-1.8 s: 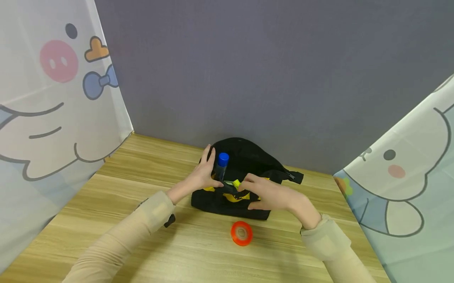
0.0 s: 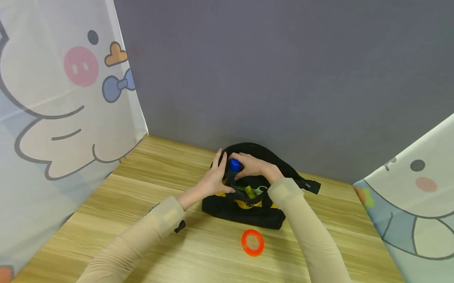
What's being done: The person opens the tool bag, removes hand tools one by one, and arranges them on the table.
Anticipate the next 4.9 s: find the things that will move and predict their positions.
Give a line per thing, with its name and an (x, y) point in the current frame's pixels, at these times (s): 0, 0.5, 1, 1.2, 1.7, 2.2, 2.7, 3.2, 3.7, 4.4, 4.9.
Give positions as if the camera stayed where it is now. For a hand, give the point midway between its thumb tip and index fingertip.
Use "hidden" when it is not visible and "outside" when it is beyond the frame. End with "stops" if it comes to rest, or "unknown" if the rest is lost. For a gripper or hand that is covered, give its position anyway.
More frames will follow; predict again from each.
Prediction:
glue bottle with blue cap: (233, 171) (232, 171) (233, 172) (233, 173) (234, 172) (242, 171) (249, 169) (258, 167) (269, 171) (286, 183) (297, 196)
right hand: (230, 172) (229, 171) (229, 172) (229, 172) (231, 172) (240, 169) (248, 164) (258, 162) (269, 166) (290, 176) (301, 190)

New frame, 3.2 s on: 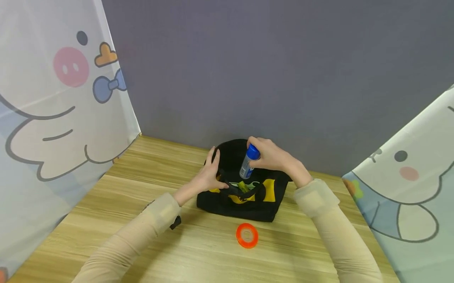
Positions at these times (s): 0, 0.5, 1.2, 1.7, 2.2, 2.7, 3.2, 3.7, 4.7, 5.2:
glue bottle with blue cap: (249, 162) (259, 166) (276, 176) (287, 189) (285, 206) (289, 214) (299, 216) (312, 214) (316, 216) (316, 216)
right hand: (249, 157) (259, 161) (279, 169) (290, 183) (288, 201) (292, 210) (303, 213) (319, 213) (326, 213) (324, 207)

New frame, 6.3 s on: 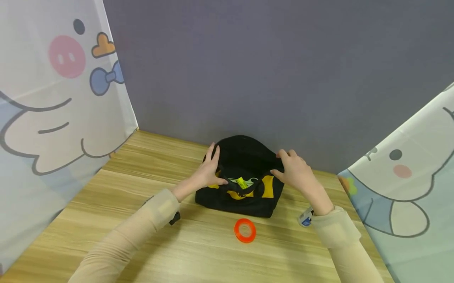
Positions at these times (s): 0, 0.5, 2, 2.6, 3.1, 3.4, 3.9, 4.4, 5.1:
yellow glue stick: (242, 183) (242, 183) hidden hidden hidden hidden (241, 179) (242, 177) (247, 172)
right hand: (276, 167) (246, 166) (237, 185) (239, 188) (239, 188) (238, 184) (236, 183) (240, 180) (245, 171)

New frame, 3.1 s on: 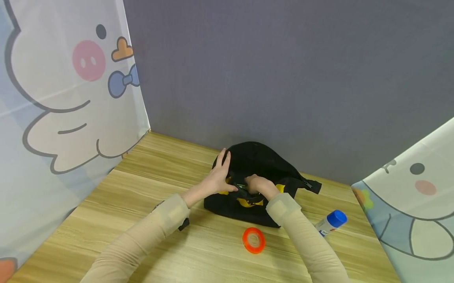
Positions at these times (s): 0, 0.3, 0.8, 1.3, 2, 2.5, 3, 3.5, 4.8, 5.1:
yellow glue stick: hidden hidden (252, 186) (254, 185) (260, 180) (266, 176) (278, 184) (298, 196) (308, 231) (309, 232)
right hand: (250, 195) (249, 191) (247, 190) (251, 186) (257, 178) (262, 173) (273, 180) (291, 193) (307, 229) (307, 231)

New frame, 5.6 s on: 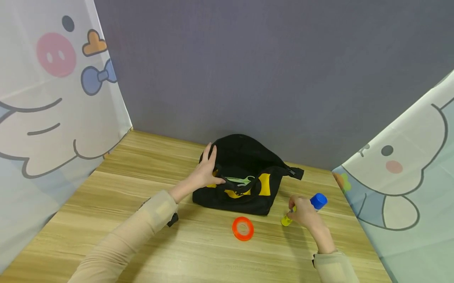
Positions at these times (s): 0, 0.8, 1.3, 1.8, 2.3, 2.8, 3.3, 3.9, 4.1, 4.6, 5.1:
right hand: (292, 217) (291, 216) (290, 201) (271, 179) (246, 171) (235, 173) (234, 178) (234, 178) (236, 177) (238, 181) unknown

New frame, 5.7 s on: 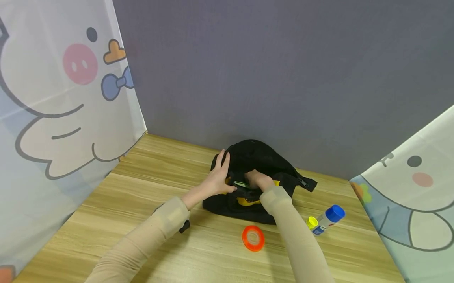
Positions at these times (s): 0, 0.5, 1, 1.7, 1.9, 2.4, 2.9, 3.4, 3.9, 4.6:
light green scissors: (244, 185) (245, 184) (245, 181) (245, 177) (244, 176) (249, 173) (255, 169) (259, 172) (267, 183) (280, 196)

